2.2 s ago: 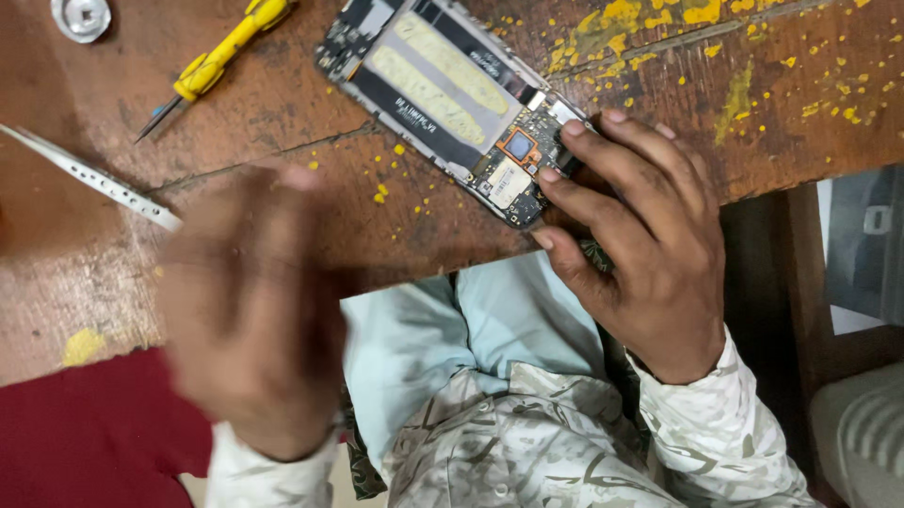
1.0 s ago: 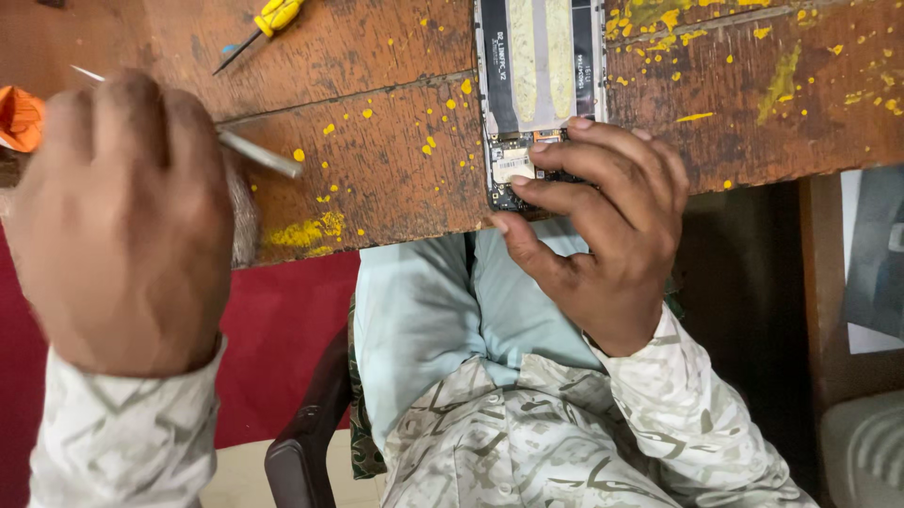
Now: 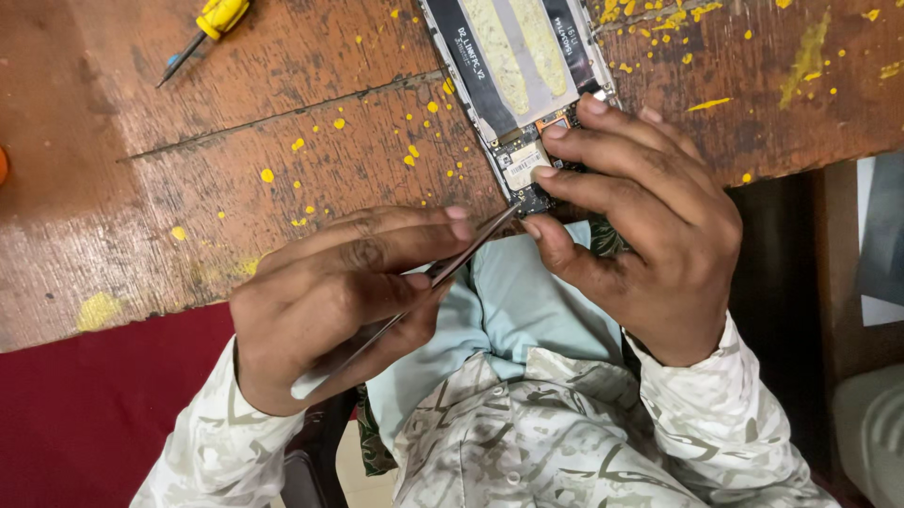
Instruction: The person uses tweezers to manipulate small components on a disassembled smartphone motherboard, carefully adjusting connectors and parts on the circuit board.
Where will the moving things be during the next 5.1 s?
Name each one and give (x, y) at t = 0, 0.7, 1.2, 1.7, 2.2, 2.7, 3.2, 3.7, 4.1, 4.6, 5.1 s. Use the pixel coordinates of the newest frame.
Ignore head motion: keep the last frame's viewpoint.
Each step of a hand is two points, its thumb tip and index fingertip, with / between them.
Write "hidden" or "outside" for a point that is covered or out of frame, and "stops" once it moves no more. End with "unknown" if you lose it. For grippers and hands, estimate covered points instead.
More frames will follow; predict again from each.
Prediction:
disassembled smartphone: (520, 71) (521, 75) (520, 75) (521, 76) (518, 78) (518, 77) (516, 68) (517, 62) (517, 69) (534, 72) (543, 78)
metal tweezers: (403, 308) (401, 308) (399, 307) (398, 310) (400, 313) (409, 313) (293, 235) (242, 186) (244, 179) stops
left hand: (448, 295)/(400, 294) (449, 292)/(400, 292) (449, 283)/(406, 285) (449, 287)/(402, 289) (448, 290)/(404, 289) (452, 293)/(406, 297) (298, 231)/(281, 248) (268, 210)/(249, 180) (487, 216)/(508, 121) (363, 137)/(340, 81) (439, 202)/(428, 159)
right hand: (525, 217)/(551, 179) (522, 216)/(547, 182) (520, 243)/(530, 202) (527, 240)/(535, 206) (530, 242)/(556, 204) (536, 244)/(550, 210) (517, 244)/(546, 199) (532, 209)/(562, 196) (595, 189)/(603, 173) (626, 157)/(657, 164) (691, 136)/(702, 119)

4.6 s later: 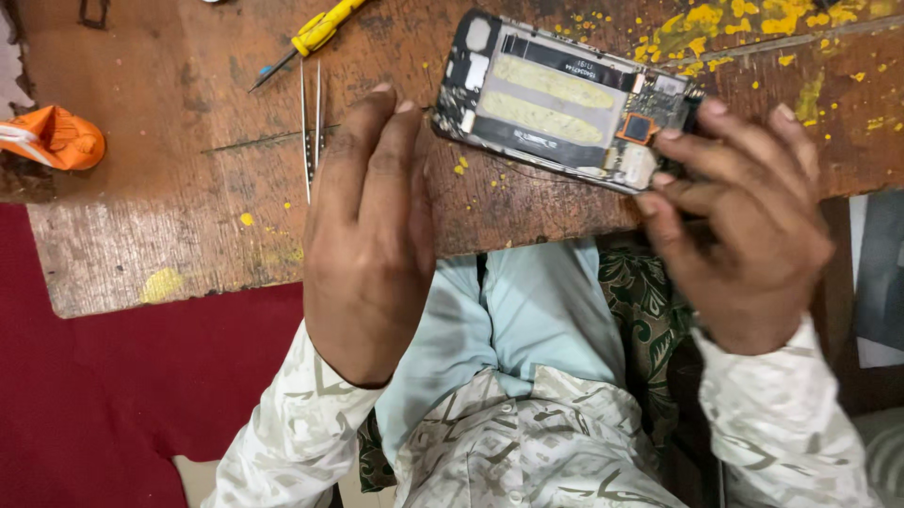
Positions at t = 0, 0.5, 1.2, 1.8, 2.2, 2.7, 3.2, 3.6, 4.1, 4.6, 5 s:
left hand: (422, 148)/(412, 98) (481, 208)/(478, 169) (581, 198)/(597, 156) (580, 194)/(591, 151) (563, 204)/(571, 158) (503, 195)/(461, 116) (503, 198)/(460, 111) (502, 199)/(462, 112) (482, 197)/(459, 119) (472, 200)/(459, 125) (483, 224)/(467, 160)
right hand: (643, 185)/(672, 192) (702, 170)/(712, 156) (685, 157)/(705, 159) (640, 211)/(689, 138) (587, 250)/(626, 160) (572, 260)/(627, 169) (543, 276)/(602, 168) (507, 281)/(565, 171) (478, 287)/(528, 171) (465, 275)/(521, 169) (493, 282)/(537, 193)

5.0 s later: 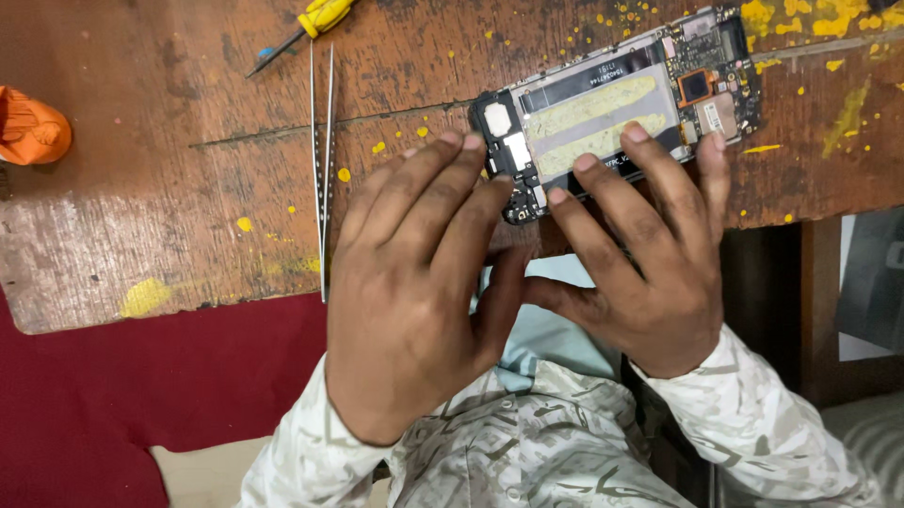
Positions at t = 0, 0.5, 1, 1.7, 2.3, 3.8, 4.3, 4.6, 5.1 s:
disassembled smartphone: (613, 116) (612, 114) (615, 118) (620, 120) (616, 120) (609, 117) (585, 125) stops
left hand: (513, 236)/(502, 167) (510, 231)/(523, 179) (519, 224)/(517, 187) (529, 228)/(524, 184) (525, 225)/(520, 182) (501, 238)/(496, 211) (523, 276)/(536, 238) (529, 279)/(519, 261) (528, 285)/(527, 255)
right hand: (509, 289)/(559, 197) (510, 304)/(546, 205) (500, 304)/(546, 200) (505, 275)/(548, 200) (506, 278)/(542, 204) (497, 230)/(562, 245) (516, 278)/(568, 239) (524, 267)/(575, 250) (517, 268)/(578, 255)

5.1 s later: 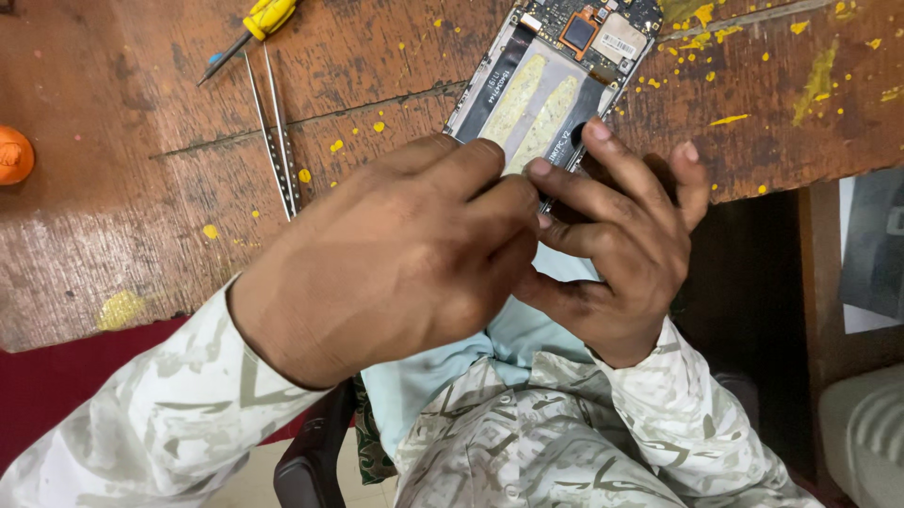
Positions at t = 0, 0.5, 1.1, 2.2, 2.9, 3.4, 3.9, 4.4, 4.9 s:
metal tweezers: (281, 172) (281, 172) (281, 172) (302, 309) (394, 284) (398, 286) stops
left hand: (494, 272)/(490, 242) (498, 286)/(489, 256) (494, 302)/(467, 281) (317, 283)/(339, 247) (471, 307)/(477, 261) (467, 288)/(474, 247) stops
right hand: (493, 257)/(553, 240) (494, 254)/(555, 248) (497, 248)/(562, 250) (500, 241)/(550, 238) (507, 254)/(544, 206) (510, 264)/(543, 202) (510, 253)/(545, 214) (539, 225)/(557, 234) (543, 226)/(561, 232)

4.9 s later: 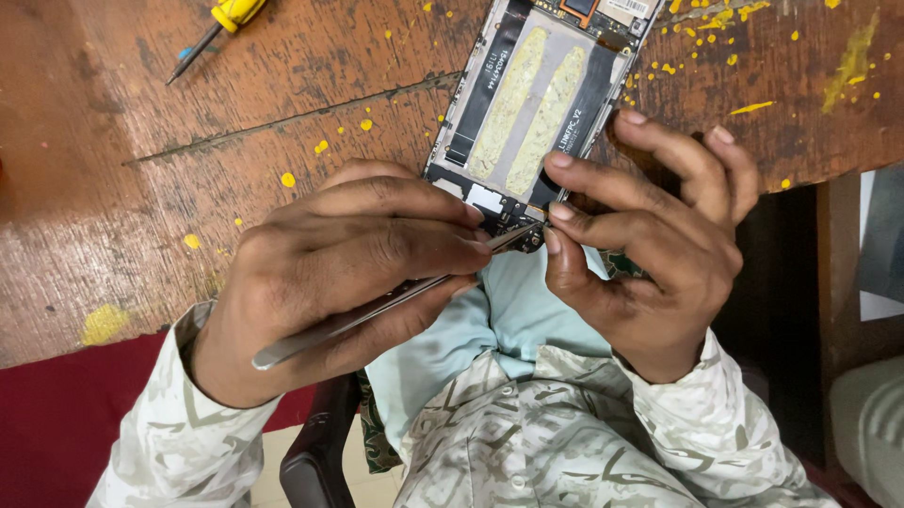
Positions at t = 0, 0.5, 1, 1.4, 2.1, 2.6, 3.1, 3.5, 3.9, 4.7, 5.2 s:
left hand: (467, 296)/(477, 251) (470, 302)/(477, 263) (465, 300)/(476, 260) (470, 299)/(481, 260) (469, 297)/(477, 264) (464, 296)/(473, 268) (464, 296)/(473, 268) (467, 297)/(472, 270) (466, 294)/(474, 260) (475, 293)/(476, 273) (477, 290)/(485, 257)
right hand: (549, 222)/(569, 229) (547, 218)/(568, 231) (544, 220)/(564, 230) (539, 214)/(564, 227) (538, 212)/(562, 224) (509, 270)/(551, 203) (513, 268)/(546, 208) (509, 262)/(547, 206) (508, 262)/(543, 206) (506, 265)/(547, 200) (514, 260)/(548, 205)

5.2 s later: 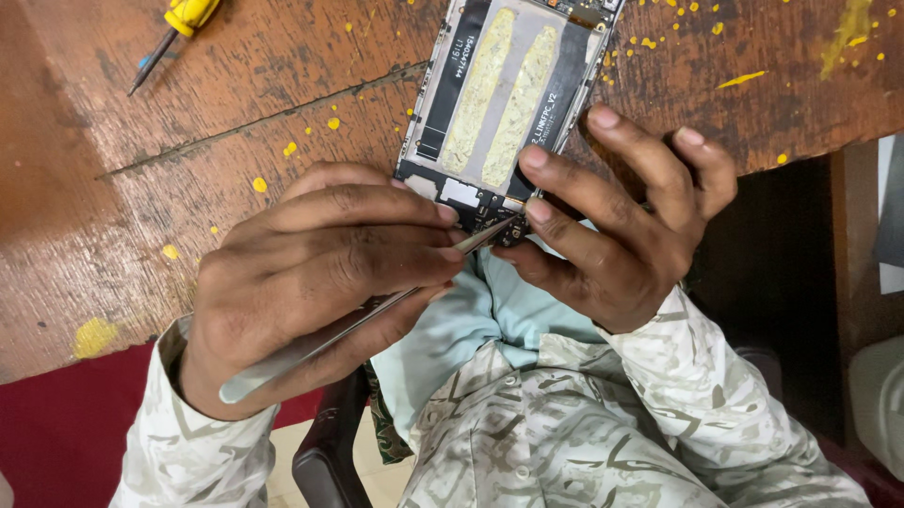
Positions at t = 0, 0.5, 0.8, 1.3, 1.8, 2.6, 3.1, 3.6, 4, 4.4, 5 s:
metal tweezers: (369, 312) (371, 310) (367, 312) (439, 349) (443, 355) (455, 346) (451, 349) (457, 345) (465, 341) stops
left hand: (457, 289)/(461, 255) (454, 288)/(464, 255) (449, 293)/(458, 261) (498, 284)/(453, 307) (496, 292)/(462, 305) (486, 278)/(467, 307) (489, 292)/(458, 310) (501, 293)/(467, 307) (502, 290)/(478, 306) (497, 286)/(475, 310) (506, 291)/(474, 307)
right hand: (503, 252)/(533, 195) (506, 253)/(538, 213) (504, 251)/(542, 210) (499, 251)/(538, 215) (503, 241)/(536, 210) (504, 249)/(534, 209) (501, 247)/(570, 200) (506, 244)/(563, 201) (503, 228)/(554, 206) (504, 227)/(545, 210) (510, 239)/(554, 205)

